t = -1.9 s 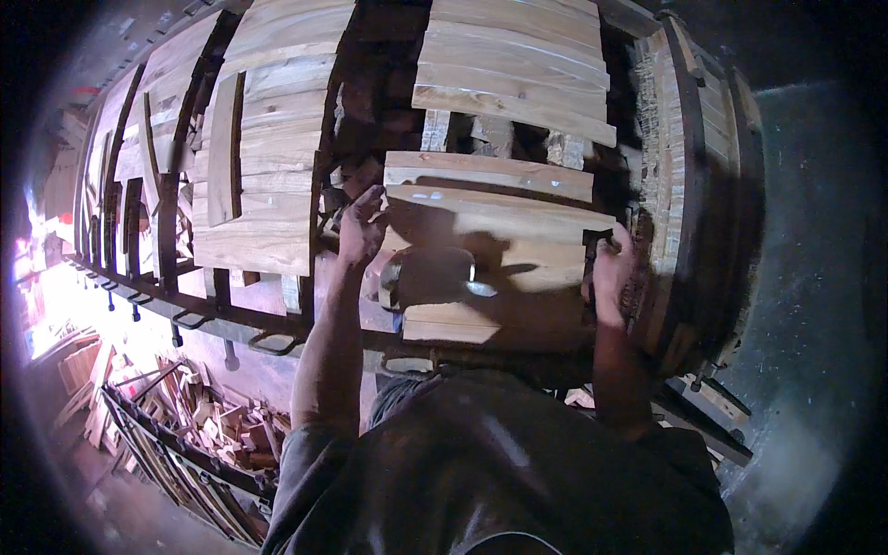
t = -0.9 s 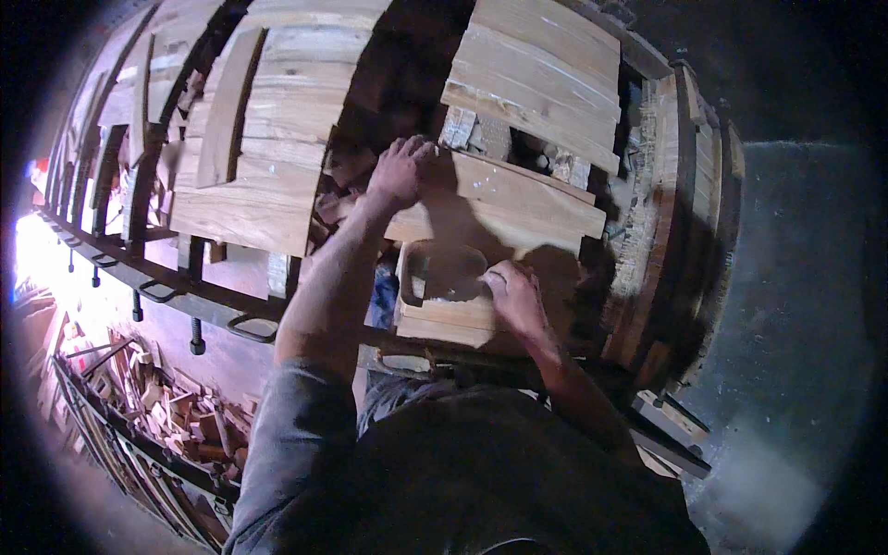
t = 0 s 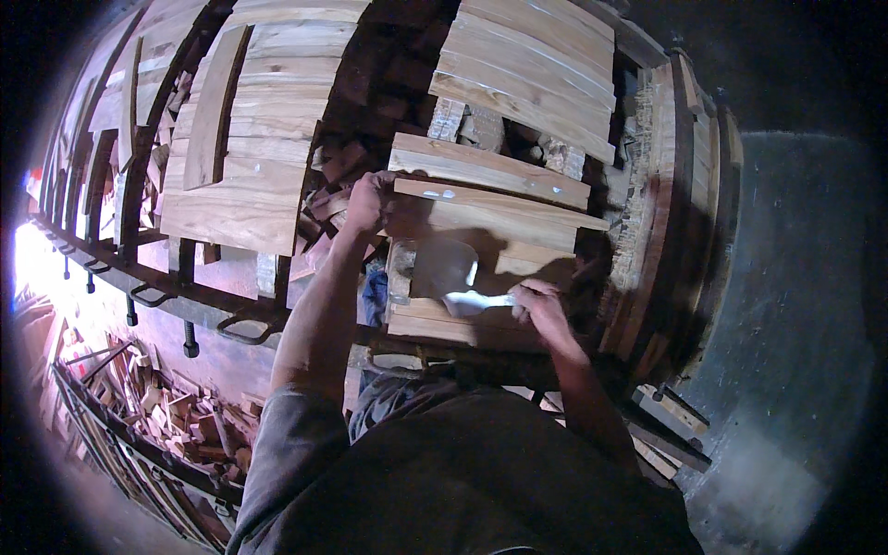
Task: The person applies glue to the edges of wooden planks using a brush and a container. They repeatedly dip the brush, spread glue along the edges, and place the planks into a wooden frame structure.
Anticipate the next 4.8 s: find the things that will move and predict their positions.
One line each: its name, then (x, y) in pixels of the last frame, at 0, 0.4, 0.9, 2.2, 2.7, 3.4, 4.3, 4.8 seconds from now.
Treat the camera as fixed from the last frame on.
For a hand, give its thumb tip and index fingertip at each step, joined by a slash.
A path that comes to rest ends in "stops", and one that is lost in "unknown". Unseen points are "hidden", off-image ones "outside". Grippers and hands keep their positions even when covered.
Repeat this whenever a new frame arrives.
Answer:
glue brush: (481, 301) (482, 220) (435, 190) (600, 221) (632, 227) (488, 194) (579, 217) (583, 252)
left hand: (399, 201)/(406, 184) (388, 178)/(393, 186) (388, 188)/(386, 182) (379, 202)/(389, 182) (375, 192)/(381, 186) (382, 190)/(380, 184) (392, 200)/(395, 182) (381, 205)/(384, 188)
right hand: (517, 288)/(510, 297) (526, 221)/(526, 229) (460, 183)/(472, 182) (620, 225)/(626, 222) (645, 238)/(652, 228) (506, 203)/(515, 191) (597, 229)/(603, 225) (598, 270)/(607, 262)

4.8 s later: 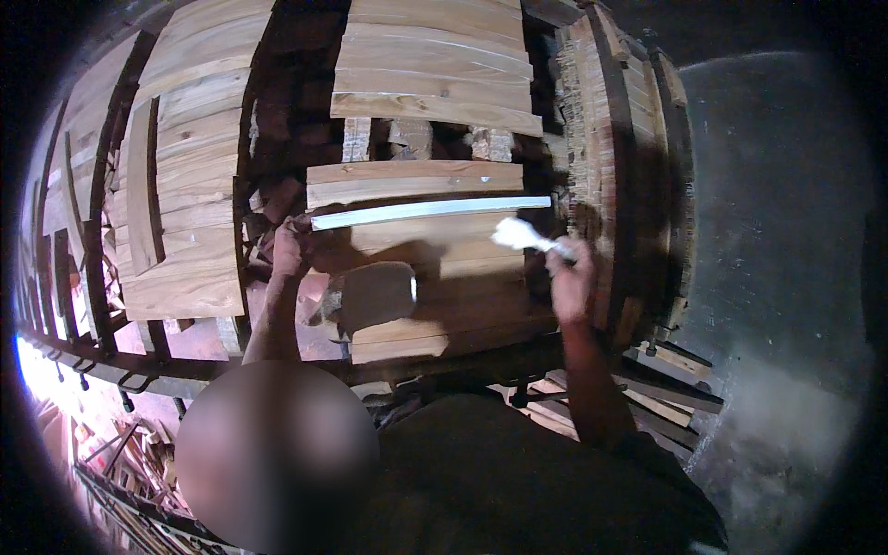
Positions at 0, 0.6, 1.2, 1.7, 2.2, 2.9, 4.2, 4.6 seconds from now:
glue brush: (530, 239) (414, 302) stops
wide wooden plank: (431, 211) (439, 213) (450, 171) (439, 145) (437, 142) (431, 141) (441, 136) (441, 136)
narrow wooden plank: (416, 187) (416, 187) (416, 187) (416, 187) (416, 187) (416, 187) (424, 191) (424, 208)
left hand: (320, 238)/(319, 220) (312, 233)/(317, 224) (332, 186)/(318, 168) (348, 150)/(347, 144) (342, 155)/(337, 143) (323, 156)/(314, 149) (305, 177)/(307, 168) (309, 231)/(304, 214)
right hand: (551, 253)/(559, 242) (473, 285)/(476, 265) (552, 178)/(550, 174) (536, 160)/(539, 167) (534, 160)/(537, 165) (532, 164)/(528, 164) (529, 183)/(527, 180) (526, 219)/(532, 204)

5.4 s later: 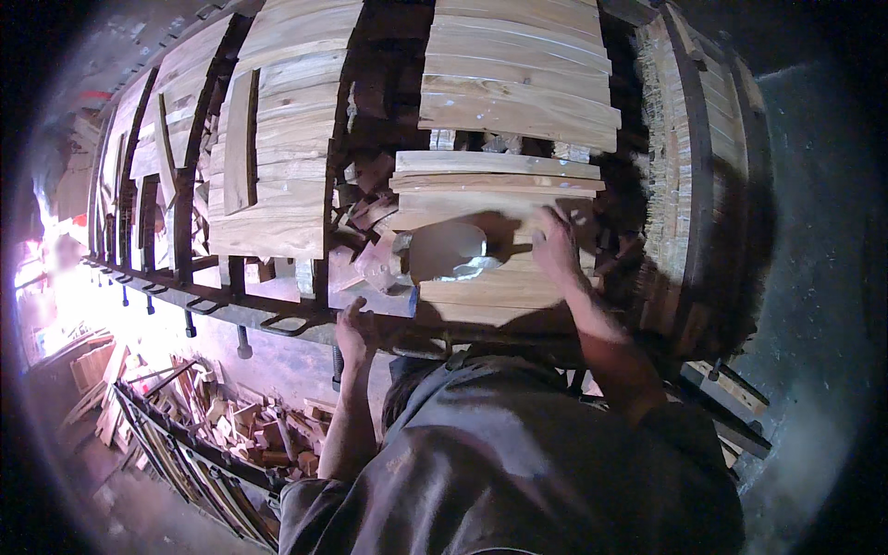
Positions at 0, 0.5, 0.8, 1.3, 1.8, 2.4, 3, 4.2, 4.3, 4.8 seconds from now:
narrow wooden plank: (497, 183) (497, 190) (505, 204) (498, 204) stops
left hand: (366, 316)/(361, 302) (386, 317)/(379, 308) (379, 314)/(375, 304) (378, 314)/(374, 304) (370, 271)/(370, 266) (394, 169)/(395, 154) (389, 155)/(388, 136) (399, 168)/(403, 151) (395, 166)/(397, 148) (384, 202)/(395, 180)
right hand: (537, 232)/(537, 207) (531, 199)/(518, 184) (541, 225)/(533, 203) (493, 283)/(496, 255) (580, 195)/(587, 185) (602, 191)/(611, 184) (607, 178)/(609, 167) (606, 188)/(606, 173) (605, 184)/(606, 167) (621, 240)/(623, 233)

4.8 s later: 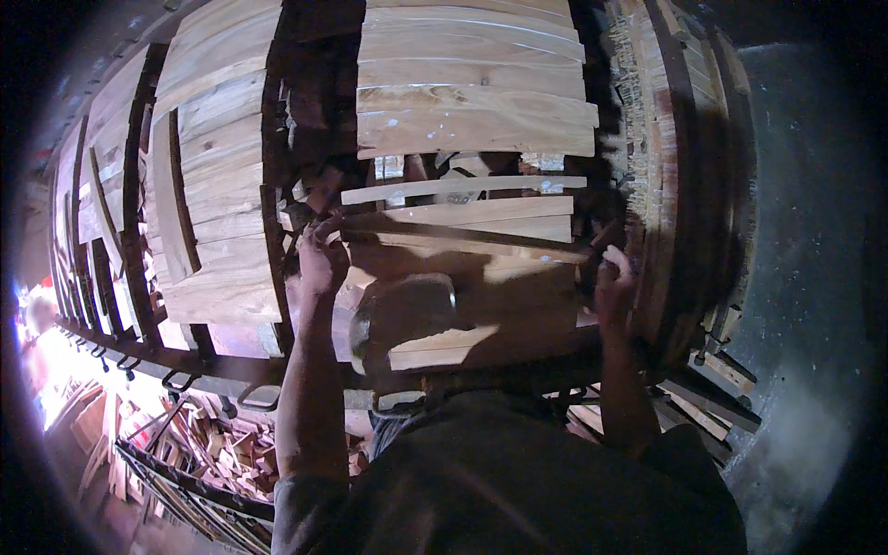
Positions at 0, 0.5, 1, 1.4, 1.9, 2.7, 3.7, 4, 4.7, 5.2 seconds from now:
glue brush: (455, 323) (440, 326) (452, 320) (453, 316) (486, 297) (387, 226) (544, 254) (573, 259) (607, 266) (509, 249)
left hand: (335, 247)/(342, 219) (315, 331)/(313, 313) (343, 358)/(337, 342) stops
right hand: (603, 260)/(605, 249) (463, 337)/(449, 321) (461, 307)/(460, 299) (480, 285)/(478, 287) (517, 277)/(519, 280) (408, 214)/(417, 207) (570, 253)/(577, 251) (597, 258)/(604, 257) (623, 259)/(631, 261) (517, 239)/(532, 233)

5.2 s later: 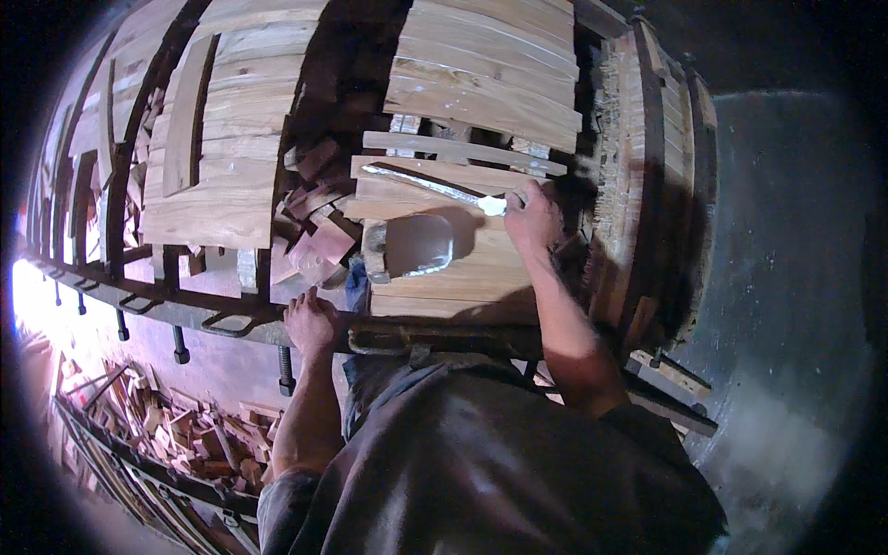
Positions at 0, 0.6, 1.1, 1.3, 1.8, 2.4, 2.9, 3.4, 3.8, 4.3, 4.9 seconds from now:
glue brush: (501, 204) (389, 166) (393, 162) (461, 186) (585, 240) (486, 196) (366, 154) (463, 222) (446, 269) (456, 251) (389, 158)
left hand: (320, 305)/(315, 292) (327, 305)/(318, 292) (328, 305)/(318, 292) (325, 305)/(317, 291) (320, 304)/(312, 286) (323, 302)/(318, 291) (330, 305)/(321, 292) (323, 286)/(318, 275) (336, 203)/(327, 173) (355, 189)/(357, 164) (360, 176)/(366, 158)
right hand: (509, 196)/(521, 194) (402, 151)/(411, 145) (416, 151)/(427, 148) (480, 181)/(490, 180) (600, 238)/(605, 241) (505, 193)/(515, 196) (384, 146)/(394, 148) (494, 221)/(489, 226) (454, 278)/(447, 268) (483, 239)/(476, 242) (428, 158)/(425, 153)

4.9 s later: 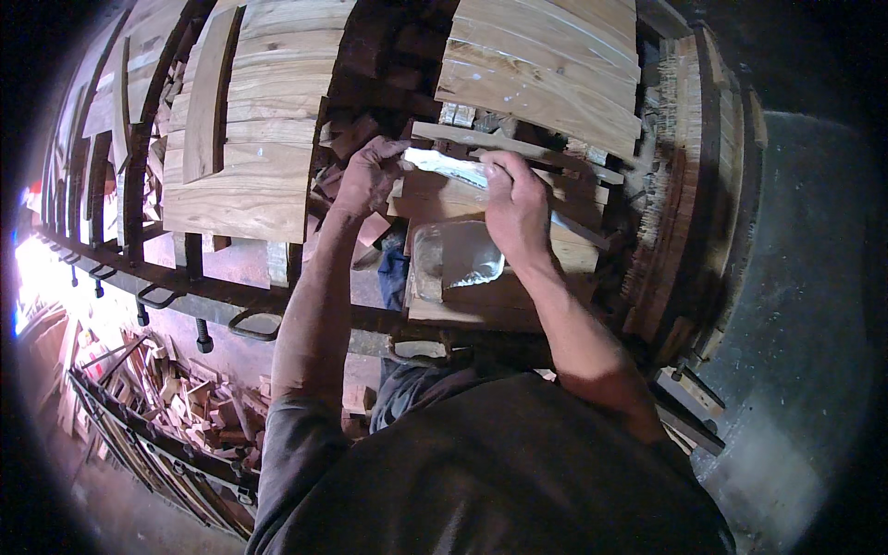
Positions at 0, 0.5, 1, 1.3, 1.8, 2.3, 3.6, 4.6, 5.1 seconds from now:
glue brush: (447, 164) (570, 227) (617, 266) (508, 274) (513, 239) stops
narrow wooden plank: (502, 191) (504, 195) (507, 201) (518, 196) (513, 193) (520, 162) (519, 150) (543, 134) (543, 134)
thin pale wooden strip: (520, 148) (520, 148) (520, 148) (520, 148) (520, 148) (520, 148) (520, 148) (522, 175) (509, 191)
left hand: (406, 170)/(413, 150) (389, 164)/(398, 146) (383, 169)/(390, 156) (396, 166)/(398, 157) (392, 159)/(398, 159) (403, 134)/(401, 126) (423, 121)/(419, 127) (406, 146)/(403, 129) (400, 185)/(400, 152)
right hand: (491, 166)/(487, 159) (596, 237)/(594, 231) (636, 279)/(634, 274) (511, 271)/(504, 259) (570, 266)/(571, 256) (617, 210)/(615, 206) (617, 186)/(616, 185) (616, 202)/(625, 191) (515, 244)/(509, 225)

